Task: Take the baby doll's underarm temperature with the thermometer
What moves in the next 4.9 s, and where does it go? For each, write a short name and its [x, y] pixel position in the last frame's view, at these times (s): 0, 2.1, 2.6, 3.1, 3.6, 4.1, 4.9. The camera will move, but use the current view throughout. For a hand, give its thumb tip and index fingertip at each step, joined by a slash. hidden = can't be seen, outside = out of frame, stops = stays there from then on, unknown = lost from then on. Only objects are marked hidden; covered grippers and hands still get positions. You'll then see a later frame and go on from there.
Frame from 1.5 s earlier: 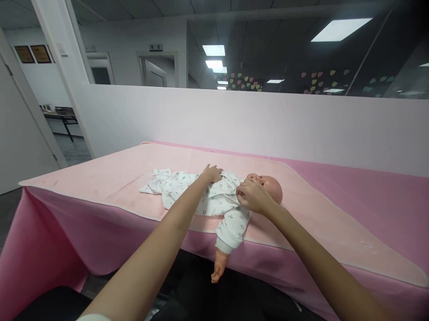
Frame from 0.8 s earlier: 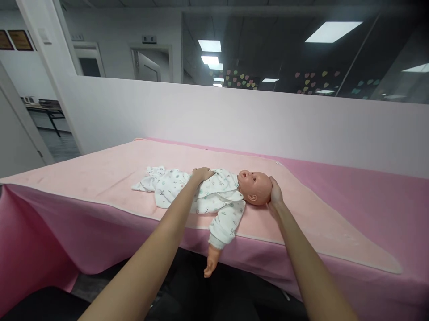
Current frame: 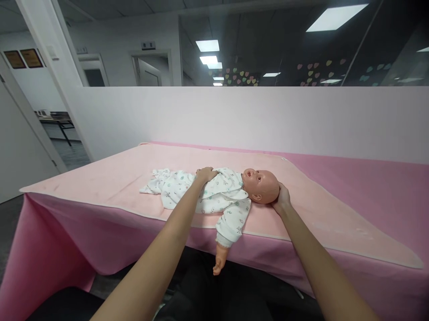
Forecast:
left hand: [217, 171]/[214, 173] [217, 170]/[214, 172] [217, 171]/[214, 173] [217, 171]/[214, 172] [217, 171]/[214, 173] [217, 171]/[214, 172] [203, 157]/[210, 154]

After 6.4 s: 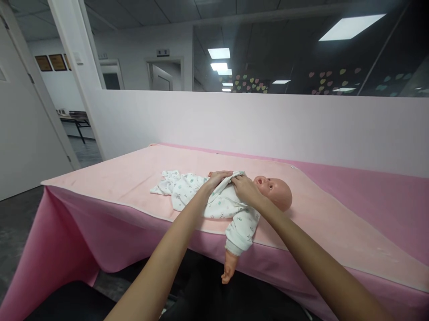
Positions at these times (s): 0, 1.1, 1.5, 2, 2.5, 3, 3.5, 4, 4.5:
glass thermometer with blue end: hidden [240, 167] [294, 223] [287, 225] stops
left hand: [235, 175]/[236, 175] [242, 182]/[241, 184] [248, 187]/[245, 186] [233, 169]/[236, 176] [243, 188]/[248, 186] [241, 191]/[244, 193] [245, 187]/[248, 186] [245, 182]/[247, 185] [245, 182]/[243, 187]
right hand: [231, 184]/[230, 184] [266, 171]/[259, 168] [312, 226]/[307, 225] [301, 222]/[298, 221] [250, 203]/[244, 192] [244, 195]/[239, 191] [250, 189]/[243, 185] stops

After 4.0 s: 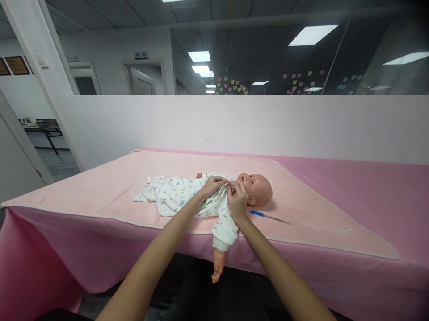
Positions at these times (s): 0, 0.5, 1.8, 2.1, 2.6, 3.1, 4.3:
left hand: [228, 182]/[230, 184] [228, 182]/[227, 187] [225, 185]/[229, 185] [226, 185]/[228, 186] [225, 186]/[228, 187] [226, 189]/[230, 185] [218, 200]/[216, 204]
right hand: [231, 187]/[227, 183] [231, 187]/[227, 184] [231, 186]/[230, 182] [233, 187]/[229, 185] [232, 188]/[227, 184] [230, 186]/[228, 182] [226, 195]/[222, 197]

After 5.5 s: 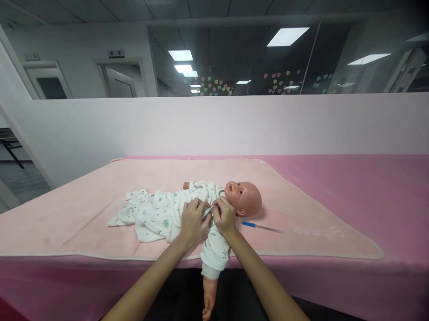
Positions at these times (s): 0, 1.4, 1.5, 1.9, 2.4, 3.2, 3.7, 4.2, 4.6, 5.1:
left hand: [209, 213]/[210, 209] [196, 217]/[196, 220] [188, 217]/[187, 222] [182, 215]/[187, 210] [206, 212]/[206, 210] [187, 216]/[192, 209] [189, 214]/[193, 210] [191, 213]/[194, 207] [192, 214]/[194, 210] [192, 214]/[194, 212]
right hand: [217, 207]/[213, 210] [218, 209]/[212, 210] [218, 209]/[212, 209] [213, 209]/[208, 208] [211, 206]/[209, 210] [196, 211]/[191, 212] [197, 209]/[195, 212] stops

